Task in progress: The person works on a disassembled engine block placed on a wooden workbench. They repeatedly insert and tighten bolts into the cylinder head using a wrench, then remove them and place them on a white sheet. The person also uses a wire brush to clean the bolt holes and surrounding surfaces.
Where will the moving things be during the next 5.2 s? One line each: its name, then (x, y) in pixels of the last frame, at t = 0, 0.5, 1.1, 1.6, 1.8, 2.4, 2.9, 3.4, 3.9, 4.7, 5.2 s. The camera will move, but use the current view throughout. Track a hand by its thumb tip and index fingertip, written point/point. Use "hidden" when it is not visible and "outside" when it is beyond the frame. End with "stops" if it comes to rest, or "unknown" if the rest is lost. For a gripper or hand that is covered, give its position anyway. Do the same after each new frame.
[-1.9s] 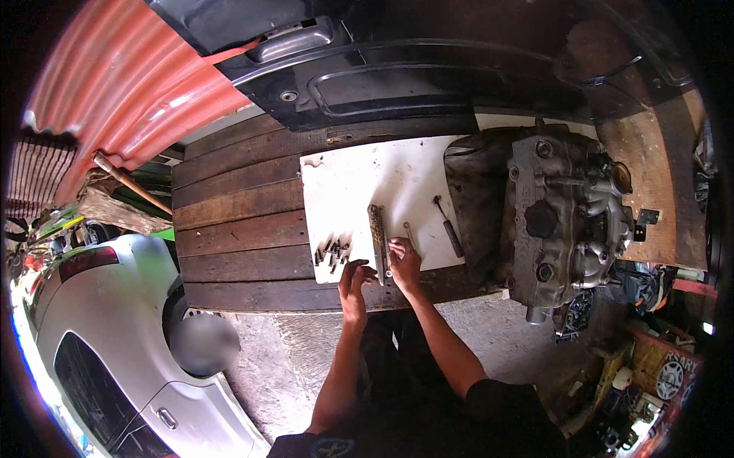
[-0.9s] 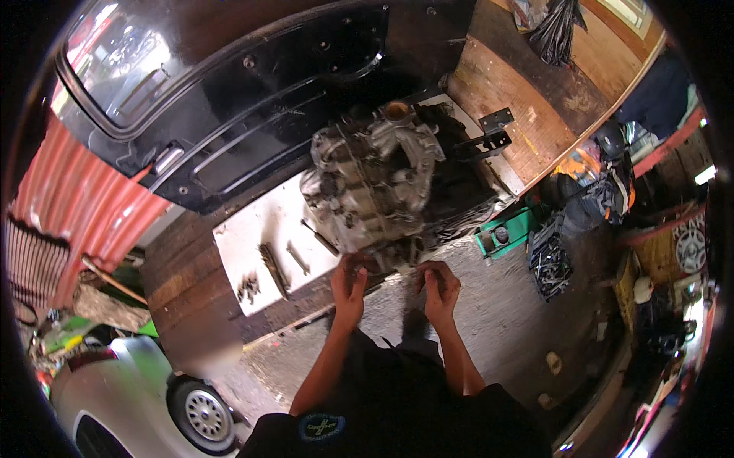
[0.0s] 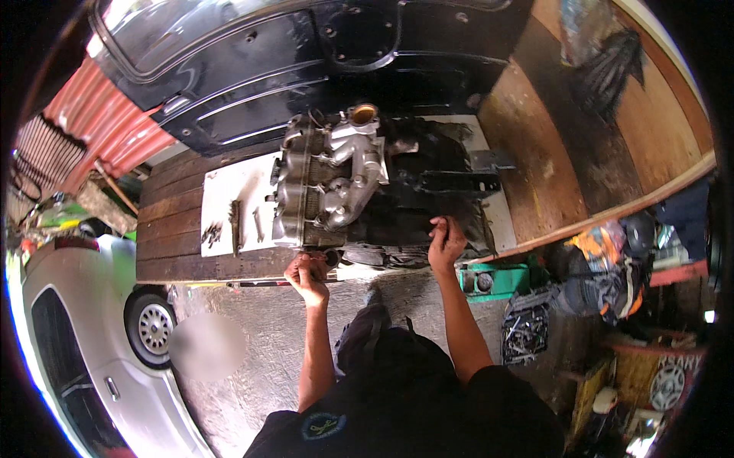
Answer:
engine with silver cylinder head and manifold: (353, 189) (353, 189) (353, 189) (353, 189) (353, 189) (353, 189) (353, 189) (363, 190) (369, 190) (366, 196) (360, 205)
left hand: (301, 255)/(315, 273) (296, 261)/(309, 273) (325, 272)/(331, 276) (285, 281)/(304, 272) (277, 291)/(292, 279) (271, 267)/(282, 258) (269, 191)/(278, 183) (304, 138)/(309, 136) (319, 130)/(330, 124) (300, 150)/(309, 140) (296, 162)/(304, 155)
right hand: (442, 219)/(434, 222) (439, 212)/(435, 220) (448, 202)/(445, 213) (387, 240)/(383, 241) (366, 251)/(365, 250) (350, 257)/(368, 241) (376, 273)/(380, 270) (384, 288)/(385, 282) (371, 278)/(378, 281) (379, 278)/(388, 281) (397, 283)/(405, 283)

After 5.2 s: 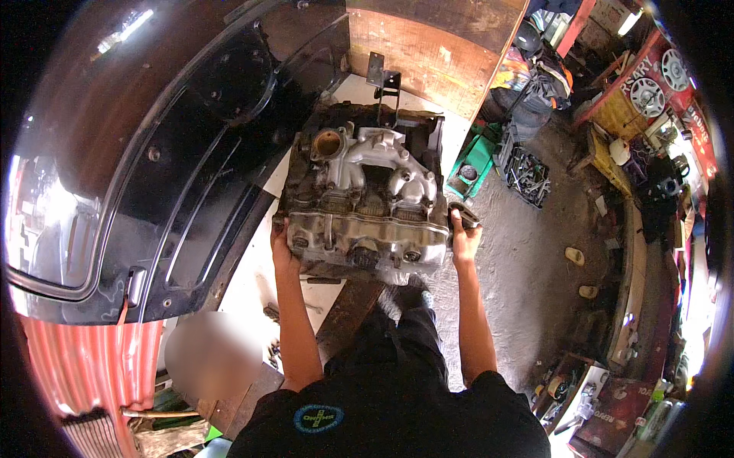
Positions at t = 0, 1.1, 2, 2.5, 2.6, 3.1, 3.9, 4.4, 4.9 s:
small silver wrench: (311, 306) (311, 306) (311, 306) (311, 306) (311, 306) (311, 306) (306, 307) (354, 323) (442, 278)
left hand: (287, 220)/(284, 211) (284, 224)/(283, 215) (338, 305)/(322, 291) (313, 370)/(302, 356) (305, 378)/(295, 364) (279, 367)/(274, 356) (281, 352)/(280, 341) (300, 340)/(300, 328) (397, 290)/(390, 277)
right hand: (452, 211)/(454, 208) (461, 204)/(456, 213) (466, 223)/(472, 213) (376, 321)/(369, 316) (356, 329)/(350, 325) (313, 323)/(310, 316) (322, 308)/(323, 300) (367, 321)/(369, 313) (438, 272)/(438, 267)

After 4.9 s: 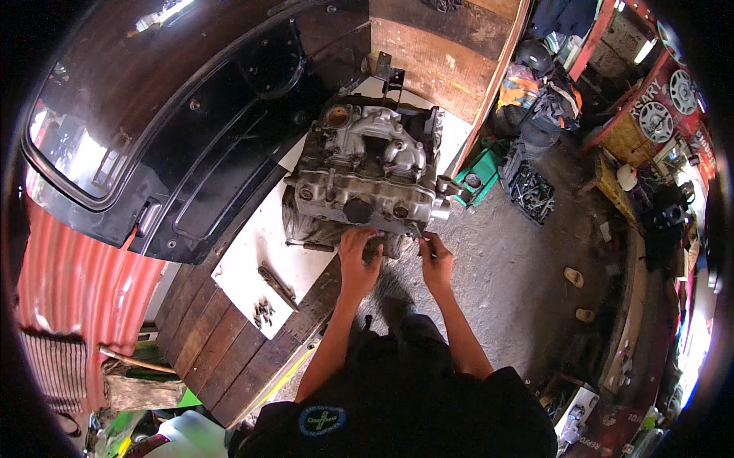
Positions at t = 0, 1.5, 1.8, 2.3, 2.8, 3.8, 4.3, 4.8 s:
small silver wrench: (422, 237) (409, 207) (414, 209) (412, 229) (418, 222) (417, 233) (411, 232) hidden
left hand: (380, 247)/(375, 234) (396, 223)/(386, 210) (399, 227)/(389, 215) (393, 227)/(386, 211) (357, 220)/(347, 202) (357, 226)/(350, 207) stops
right hand: (422, 241)/(423, 237) (419, 222)/(421, 217) (422, 222)/(422, 215) (417, 243)/(418, 239) (425, 237)/(430, 236) (421, 243)/(420, 243) (413, 241)/(413, 243) (407, 220)/(405, 215)

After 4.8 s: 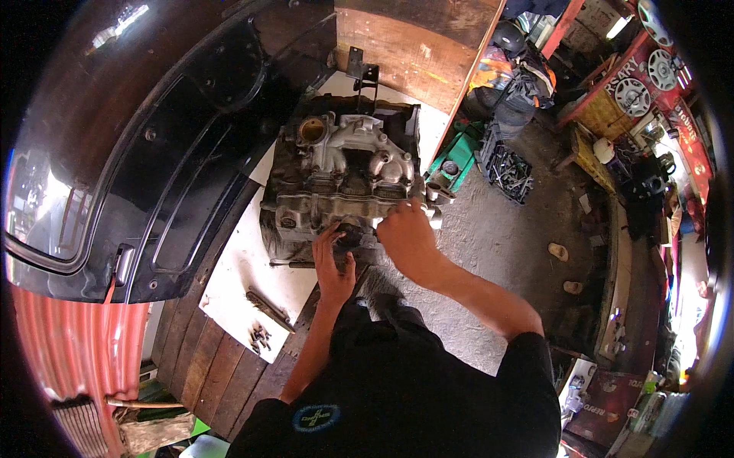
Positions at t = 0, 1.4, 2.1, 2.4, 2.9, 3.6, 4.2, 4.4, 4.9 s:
small silver wrench: hidden (405, 247) (406, 232) (406, 238) (406, 248) (406, 246) (403, 247) (407, 247) (412, 240)
right hand: (399, 238)/(396, 233) (406, 252)/(409, 251) (411, 241)/(415, 237) (397, 237)/(396, 235) (411, 254)/(414, 252) (410, 251)/(410, 251) (406, 252)/(408, 251) (412, 254)/(415, 251) (400, 254)/(401, 249)

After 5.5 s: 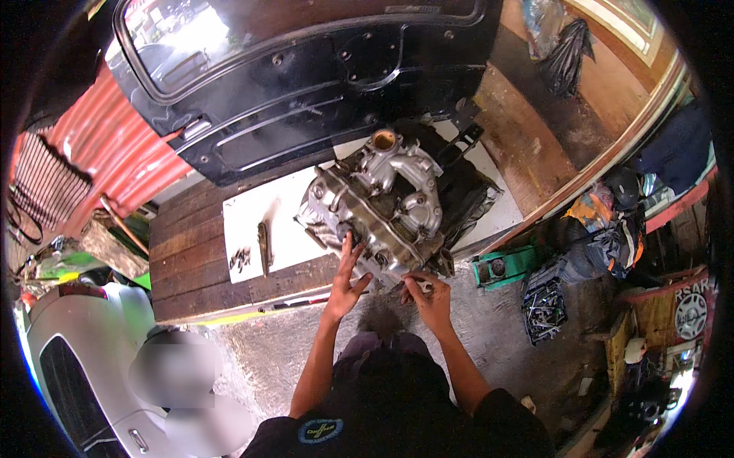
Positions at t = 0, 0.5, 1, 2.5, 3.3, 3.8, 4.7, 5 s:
small silver wrench: (406, 276) (396, 257) (386, 256) (363, 259) (386, 252) (384, 252) (364, 253) (363, 250)
left hand: (369, 277)/(363, 243) (378, 276)/(371, 252) (384, 291)/(366, 269) (393, 289)/(386, 272) (388, 287)/(374, 266) stops
right hand: (407, 279)/(404, 278) (402, 261)/(401, 260) (387, 260)/(386, 257) (342, 257)/(348, 246) (385, 262)/(381, 251) (386, 254)/(382, 246) (352, 251)/(359, 243) (352, 248)/(360, 248)

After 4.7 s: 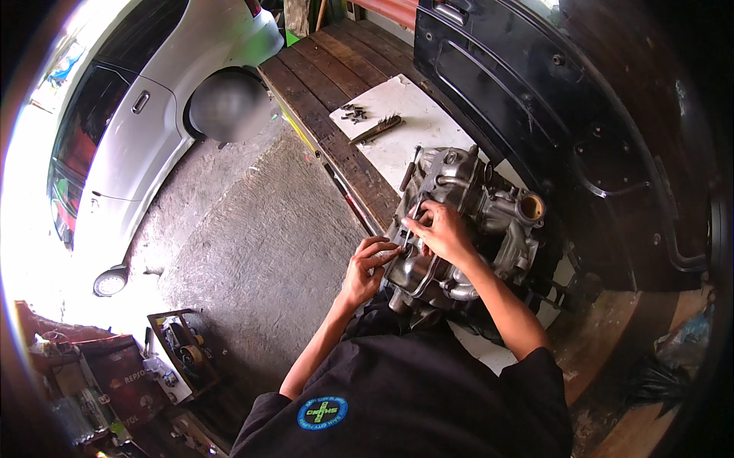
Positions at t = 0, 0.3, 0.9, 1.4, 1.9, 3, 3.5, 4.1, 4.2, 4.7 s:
small silver wrench: (409, 231) (411, 229) (418, 250) (404, 264) (416, 240) (418, 253) (396, 271) (415, 230) stops
right hand: (407, 219)/(418, 222) (409, 217)/(413, 226) (410, 252)/(416, 245) (410, 285)/(400, 273) (421, 232)/(430, 230) (410, 255)/(415, 250) (393, 299)/(392, 287) (416, 212)/(428, 220) (417, 212)/(429, 216) (415, 221)/(423, 217)

